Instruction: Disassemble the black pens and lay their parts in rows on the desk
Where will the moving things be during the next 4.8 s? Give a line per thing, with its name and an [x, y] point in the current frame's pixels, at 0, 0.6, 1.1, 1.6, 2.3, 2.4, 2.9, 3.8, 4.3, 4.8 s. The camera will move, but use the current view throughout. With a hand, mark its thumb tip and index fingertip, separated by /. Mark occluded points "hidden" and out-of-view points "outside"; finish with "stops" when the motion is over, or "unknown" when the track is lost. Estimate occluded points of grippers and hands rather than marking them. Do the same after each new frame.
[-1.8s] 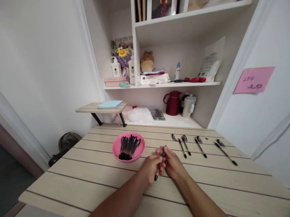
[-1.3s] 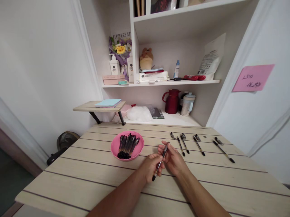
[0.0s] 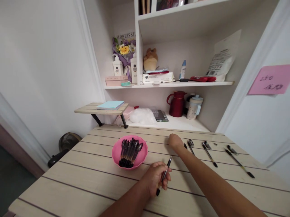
black pen: [164, 177] [161, 177] [162, 182] [161, 182] [160, 181] [161, 182] [162, 181] [161, 179] [165, 175] [184, 165]
small pen tip cone: [171, 158] [168, 157] [167, 157] [167, 157] [167, 156] [169, 154] [173, 148] [170, 148] [173, 148] [173, 148]
left hand: [168, 167]/[170, 170] [166, 165]/[169, 168] [166, 165]/[168, 168] [166, 164]/[167, 167] [166, 165]/[169, 169] [165, 165]/[169, 170] [165, 164]/[169, 169] [166, 164]/[170, 168] [163, 160]/[165, 160] [169, 165]/[171, 164]
right hand: [171, 141]/[169, 140] [178, 139]/[176, 143] [168, 155]/[168, 161] [167, 154]/[167, 159] [169, 154]/[167, 157] [171, 152]/[169, 154] [175, 149]/[177, 152] [172, 149]/[177, 150] [168, 173]/[168, 172] [187, 166]/[187, 168]

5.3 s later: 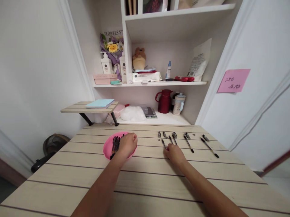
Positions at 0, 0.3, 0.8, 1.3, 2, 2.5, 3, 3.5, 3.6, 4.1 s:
black pen: hidden hidden [121, 146] [147, 162] [149, 167] [154, 165] [152, 166] [149, 167] stops
clear and black pen cap: hidden hidden hidden [153, 149] [155, 154] [163, 149] [158, 153] [153, 154] stops
left hand: [137, 141]/[137, 142] [126, 143]/[126, 146] [128, 147]/[128, 150] [152, 156]/[149, 159] [154, 163]/[152, 166] [156, 166]/[157, 166] [156, 164]/[156, 163] [152, 159]/[154, 161] [150, 157]/[154, 162] [153, 160]/[153, 163]
right hand: [167, 151]/[168, 153] [167, 151]/[169, 153] [161, 158]/[164, 163] [154, 147]/[155, 153] [157, 147]/[157, 154] [167, 142]/[166, 146] [161, 145]/[159, 147] [154, 150]/[155, 156] [152, 151]/[156, 158] [155, 150]/[157, 154]

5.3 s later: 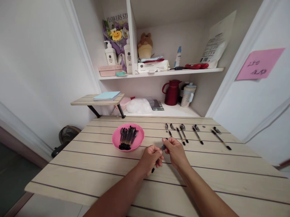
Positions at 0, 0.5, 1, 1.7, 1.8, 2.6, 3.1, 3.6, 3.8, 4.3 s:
right hand: [164, 139]/[167, 145] [165, 139]/[161, 139] [165, 139]/[161, 137] [166, 138]/[166, 139] [167, 138]/[168, 140] [167, 137]/[164, 136] [165, 137]/[165, 137] [167, 136]/[165, 130] [167, 137]/[165, 130] [165, 138]/[166, 137]

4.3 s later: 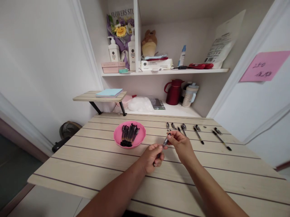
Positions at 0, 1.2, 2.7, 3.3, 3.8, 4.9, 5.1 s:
clear and black pen cap: [166, 141] [165, 139] [164, 135] [170, 124] [166, 126] [163, 126] [163, 126]
small pen tip cone: hidden hidden hidden [161, 140] [159, 138] stops
left hand: [162, 146]/[166, 149] [160, 145]/[165, 148] [160, 144]/[165, 147] [160, 144]/[164, 148] [158, 142]/[162, 145] [157, 140]/[160, 144] [157, 140]/[159, 144]
right hand: [168, 136]/[168, 135] [168, 136]/[166, 133] [167, 131]/[164, 128] [174, 119]/[173, 121] [165, 123]/[164, 124] [159, 129]/[159, 136] [157, 135]/[158, 139]

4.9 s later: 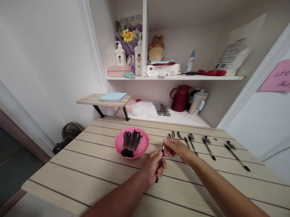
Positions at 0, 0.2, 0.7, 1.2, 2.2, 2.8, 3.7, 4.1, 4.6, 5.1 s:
black pen: [160, 163] [160, 166] [160, 166] [159, 165] [159, 161] [163, 155] [171, 148] [173, 146] [170, 144] [171, 144]
small pen tip cone: [163, 147] [163, 150] [172, 132] [165, 142] stops
left hand: [162, 152]/[165, 156] [162, 152]/[164, 157] [162, 152]/[166, 156] [162, 152]/[166, 156] [158, 150]/[160, 149] [160, 151]/[162, 150] [159, 152]/[162, 152] stops
right hand: [164, 139]/[164, 148] [163, 147]/[164, 151] [172, 133]/[170, 135] [167, 145]/[169, 144] [162, 170]/[167, 175] [164, 162]/[165, 166] [174, 155]/[173, 155] [175, 151]/[175, 151] [174, 150]/[173, 150] [172, 150]/[174, 152]

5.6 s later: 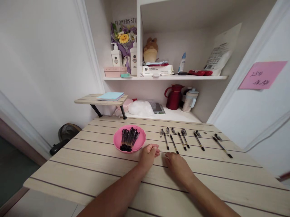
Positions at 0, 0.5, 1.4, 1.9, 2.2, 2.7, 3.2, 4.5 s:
black pen: hidden hidden hidden [112, 135] [134, 139] [153, 157] [155, 158] [152, 156]
clear and black pen cap: hidden hidden hidden [113, 131] [138, 128] [160, 147] [164, 145] [169, 127]
pink bowl of pens: [130, 139] [132, 139] [119, 141] stops
left hand: [158, 147]/[160, 149] [134, 136]/[129, 133] [126, 143]/[118, 136] [115, 136]/[112, 135] [137, 133]/[137, 132] [159, 151]/[157, 153] [159, 154]/[158, 154] [155, 150]/[154, 150]
right hand: [167, 159]/[167, 163] [162, 163]/[161, 165] [162, 163]/[161, 165] [162, 163]/[161, 165] [161, 158]/[160, 162] [161, 141]/[160, 144] [168, 139]/[166, 140] [166, 130]/[165, 128]

